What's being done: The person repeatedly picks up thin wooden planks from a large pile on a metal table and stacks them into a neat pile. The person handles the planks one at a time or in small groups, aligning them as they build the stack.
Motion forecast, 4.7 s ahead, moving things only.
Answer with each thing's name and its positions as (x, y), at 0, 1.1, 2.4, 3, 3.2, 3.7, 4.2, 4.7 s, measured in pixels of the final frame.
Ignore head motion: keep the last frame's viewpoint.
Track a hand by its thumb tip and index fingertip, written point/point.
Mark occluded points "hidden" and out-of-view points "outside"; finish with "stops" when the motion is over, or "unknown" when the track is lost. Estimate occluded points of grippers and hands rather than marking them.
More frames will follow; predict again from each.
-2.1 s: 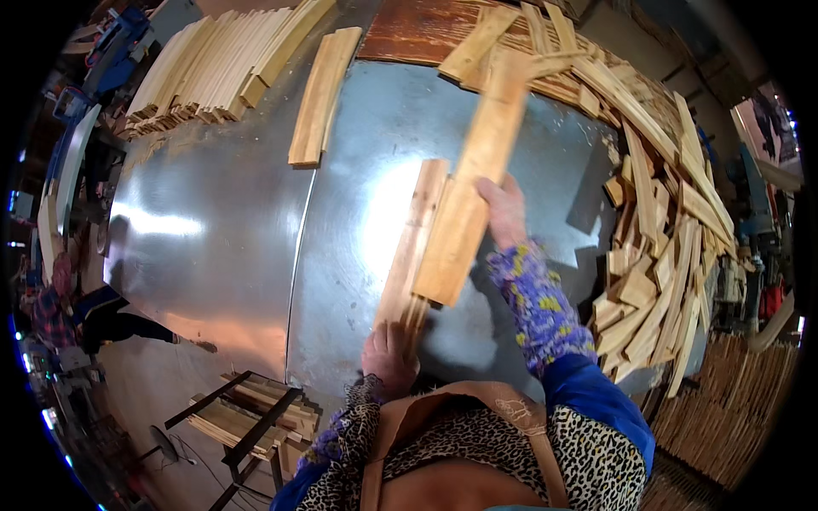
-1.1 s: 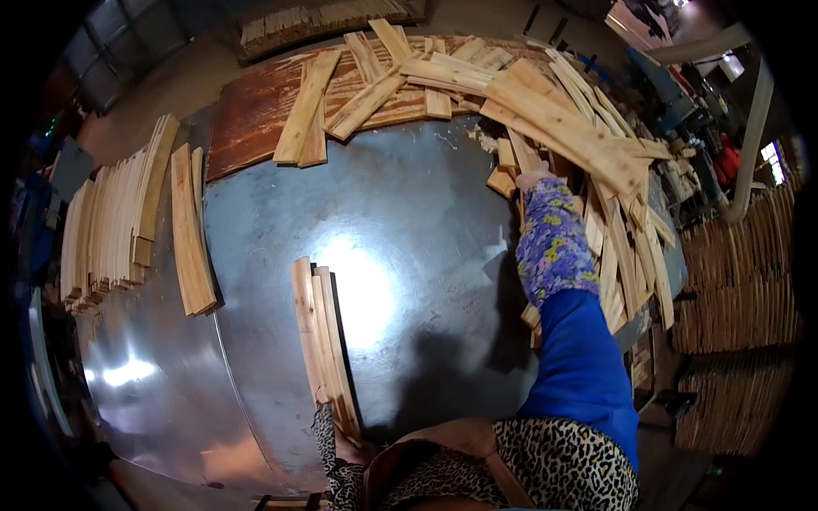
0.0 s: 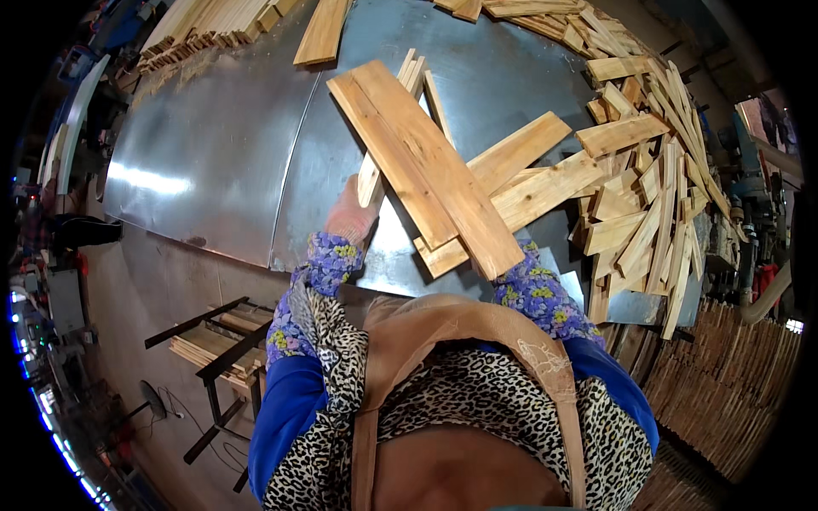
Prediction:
bundle of stacked wooden planks: (394, 118) (379, 156) (415, 164) (431, 134) (449, 150) (458, 144) (443, 171) (442, 213)
tan wooden plank: (390, 160) (345, 137) outside outside outside hidden hidden hidden
short golden plank: (505, 160) (505, 160) (544, 177) (551, 67) outside outside stops
knotty yellow plank: (524, 204) (524, 204) (524, 204) (524, 204) (524, 204) (524, 204) (524, 204) (561, 242)
thin pale plank: (438, 112) (438, 112) (438, 112) (438, 112) (438, 112) (556, 145) (451, 170) hidden
left hand: (374, 200)/(360, 177) (336, 133)/(326, 131) (415, 224)/(389, 178) (425, 250)/(397, 205) (439, 264)/(411, 215) (446, 247)/(421, 199) (439, 249)/(401, 192) (411, 237)/(421, 206)
right hand: (460, 223)/(457, 219) (462, 204)/(469, 185) (537, 188)/(577, 178) (560, 45)/(552, 35) outside (545, 217)/(560, 199) (541, 229)/(561, 214) (552, 223)/(560, 218)

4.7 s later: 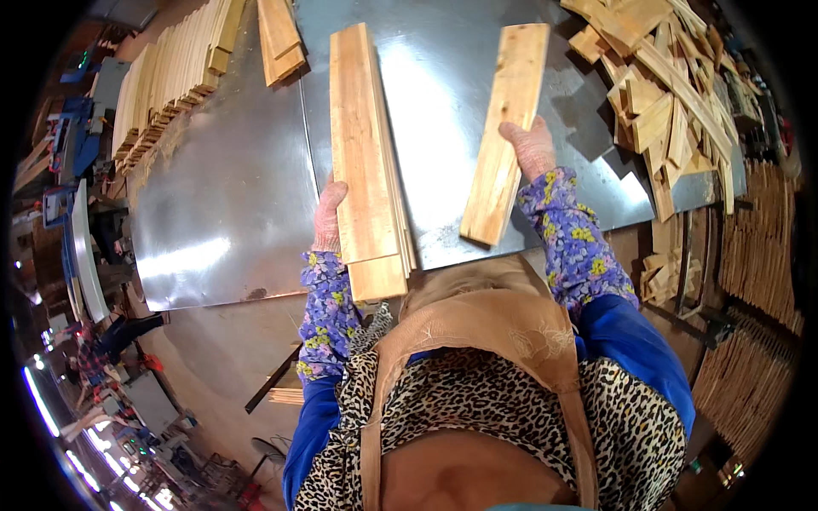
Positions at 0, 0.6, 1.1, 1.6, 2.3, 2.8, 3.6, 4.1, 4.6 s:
bundle of stacked wooden planks: (368, 160) (420, 147) (414, 115) (409, 122) (413, 110) stops
knotty yellow plank: (507, 134) (373, 162) (312, 66) (285, 15) stops
orange-brown plank: hidden hidden hidden hidden (589, 38) (549, 84) (491, 90) (499, 41) (489, 49)
brown wooden plank: hidden hidden hidden hidden (651, 12) (630, 8) outside (517, 2) (506, 5)
left hand: (350, 189)/(366, 165) (372, 191)/(385, 178) (314, 92)/(317, 87) (409, 208)/(383, 195) (580, 78)/(549, 50) (548, 123)/(539, 128) (486, 120)/(499, 120) (548, 87)/(502, 78) (527, 125)/(484, 98)
right hand: (501, 124)/(516, 117) (435, 148)/(444, 135) (439, 155)/(459, 132) (440, 164)/(445, 139) (552, 108)/(542, 104) (620, 9)/outside outside (504, 2)/(504, 9) outside

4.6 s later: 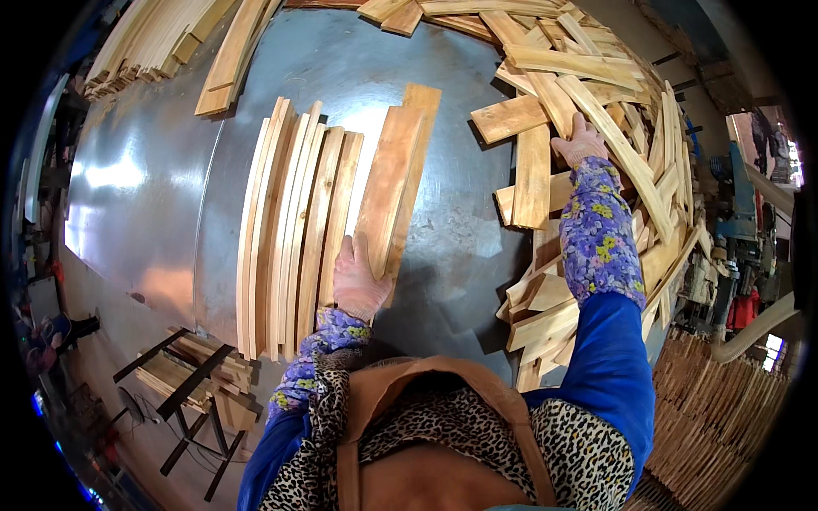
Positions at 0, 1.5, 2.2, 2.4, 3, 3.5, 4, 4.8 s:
bundle of stacked wooden planks: (294, 227) (294, 227) (294, 227) (294, 227) (294, 227) (294, 227) (294, 227) (288, 212)
orange-brown plank: (386, 192) (329, 204) (310, 129) (254, 22) (246, 47) stops
brown wooden plank: (413, 166) (331, 214) (350, 208) (327, 184) (337, 144) (337, 144) hidden hidden
light wooden plank: (537, 74) (417, 194) (391, 182) (351, 181) hidden hidden hidden hidden
pale streaked plank: hidden hidden hidden hidden (596, 129) (492, 222) (461, 208) (321, 198)
long yellow plank: hidden hidden (580, 71) (580, 71) (580, 71) (580, 71) (501, 100) (239, 72)
left hand: (385, 276)/(359, 234) (331, 264)/(318, 247) (295, 185)/(280, 172) (239, 61)/(231, 57) (287, 82)/(274, 57) (438, 178)/(427, 138) (436, 148)/(428, 110) (259, 168)/(241, 142)
right hand: (559, 140)/(581, 118) (404, 234)/(429, 197) (369, 271)/(381, 246) (312, 289)/(324, 258) (534, 101)/(515, 98) (443, 315)/(447, 306) (447, 289)/(459, 275) (296, 312)/(304, 269)

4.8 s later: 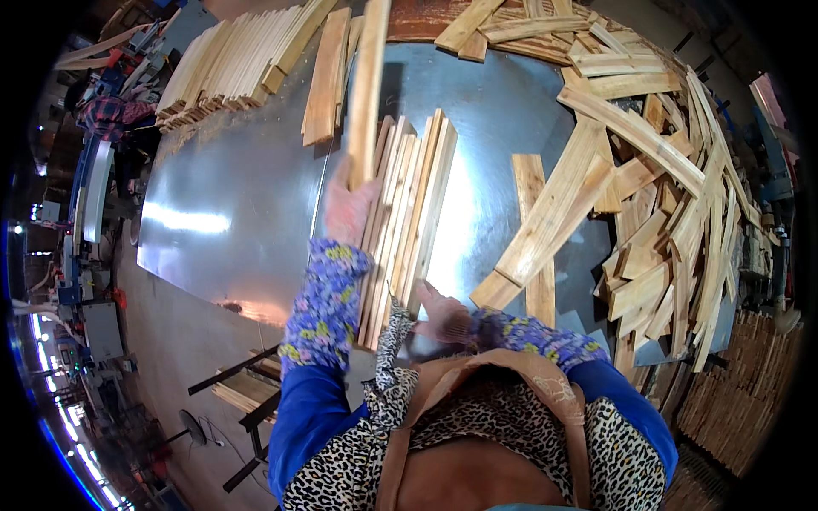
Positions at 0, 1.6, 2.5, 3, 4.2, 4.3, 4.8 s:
bundle of stacked wooden planks: (403, 224) (371, 251) (371, 251) (397, 247) (464, 232) (474, 207) (469, 318)
long yellow plank: (368, 89) (342, 120) hidden hidden hidden hidden hidden
long pale plank: (552, 204) (447, 165) (273, 264) (279, 274) stops
honey-colored plank: (560, 233) (560, 233) (560, 233) (433, 241) hidden hidden hidden
pale grained plank: (534, 236) (534, 236) (514, 237) (436, 254) hidden hidden hidden
left hand: (375, 182)/(349, 160) (448, 300)/(419, 265) (314, 263)/(293, 247) (355, 241)/(333, 229) (425, 225)/(389, 178) (418, 192)/(361, 137) (427, 353)/(416, 326)
right hand: (411, 319)/(416, 278) (451, 245)/(444, 234) (509, 260)/(536, 232) (437, 253)/(450, 240) (502, 203)/(504, 172) (520, 179)/(522, 134) (498, 312)/(507, 275)

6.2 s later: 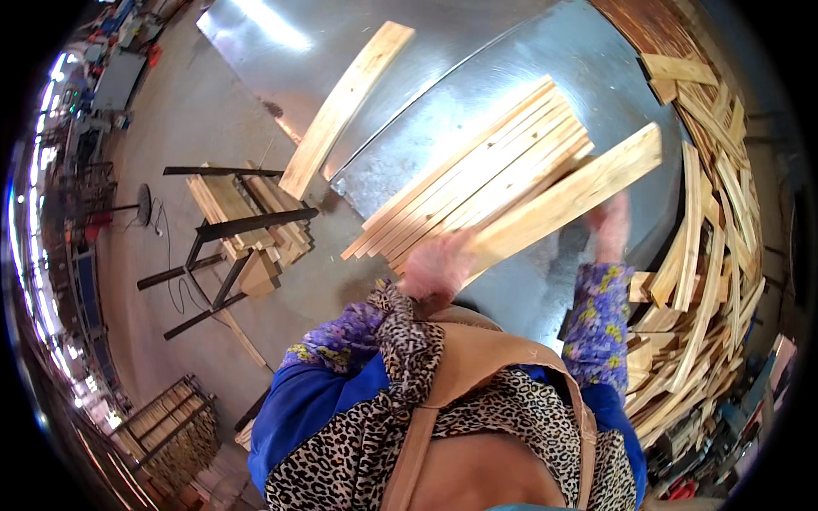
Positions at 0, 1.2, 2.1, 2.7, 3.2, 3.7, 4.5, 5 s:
bundle of stacked wooden planks: (467, 172) (467, 172) (475, 175) (459, 180) (496, 182) (496, 182) (494, 192) (507, 194)
wide golden plank: hidden (685, 237) (620, 239) (485, 188) (509, 198) (509, 198) (492, 199) (498, 194)
knotty tan plank: hidden hidden hidden hidden (714, 290) (655, 258) (536, 208) hidden
tan wooden plank: hidden hidden hidden hidden hidden (733, 278) (590, 261) (547, 208)
left hand: (467, 258)/(462, 228) (596, 243)/(590, 231) (472, 276)/(471, 238) (413, 257)/(406, 214) (544, 261)/(536, 227) (640, 267)/(640, 284) (463, 264)/(463, 226) (470, 264)/(475, 229)
right hand: (604, 190)/(599, 179) (653, 260)/(664, 255) (611, 256)/(607, 238) (487, 225)/(493, 217) (681, 329)/(691, 327) (709, 290)/(716, 287) (561, 288)/(568, 270) (633, 287)/(635, 301)

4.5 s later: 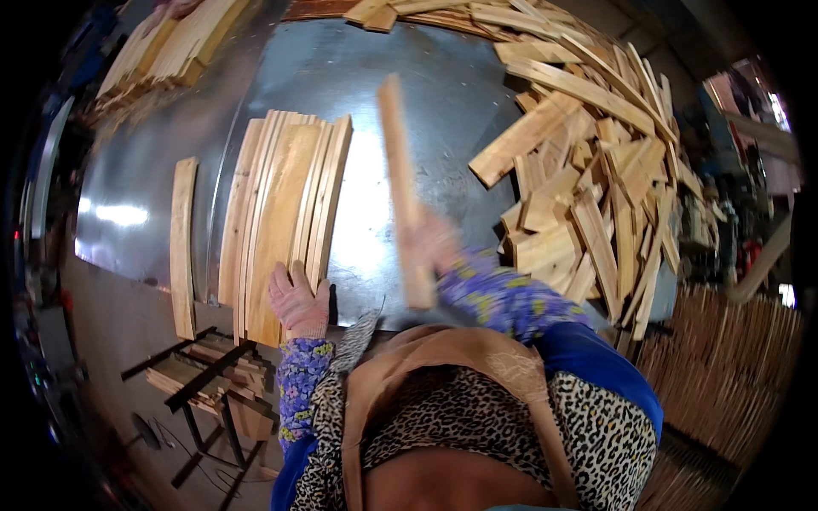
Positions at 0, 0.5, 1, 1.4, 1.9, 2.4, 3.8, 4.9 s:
bundle of stacked wooden planks: (284, 224) (285, 218) (304, 212) (304, 212) (304, 212) (306, 210) (266, 210) (266, 210)
wide golden plank: (281, 230) (279, 224) (294, 215) (294, 215) (294, 215) (290, 206) (230, 212) (230, 212)
tan wooden plank: (406, 192) (338, 194) (362, 189) (362, 189) (362, 189) hidden hidden hidden
orange-tan plank: (524, 138) (527, 133) (419, 172) (382, 195) (409, 207) (342, 216) hidden hidden
thin pale plank: hidden (598, 249) (598, 249) (574, 220) (416, 195) (346, 224) hidden hidden
pair of thin planks: hidden hidden hidden hidden hidden hidden (419, 170) (322, 209)
left hand: (322, 286)/(294, 263) (323, 281)/(301, 257) (399, 228)/(383, 215) (361, 253)/(347, 239) (416, 245)/(403, 227) (344, 261)/(330, 238) (409, 180)/(410, 179) (401, 217)/(387, 187)
right hand: (401, 232)/(402, 215) (485, 169)/(504, 174) (461, 287)/(460, 267) (579, 260)/(595, 230) (406, 197)/(421, 189) (346, 228)/(348, 223) (418, 186)/(408, 172) (574, 216)/(595, 194)

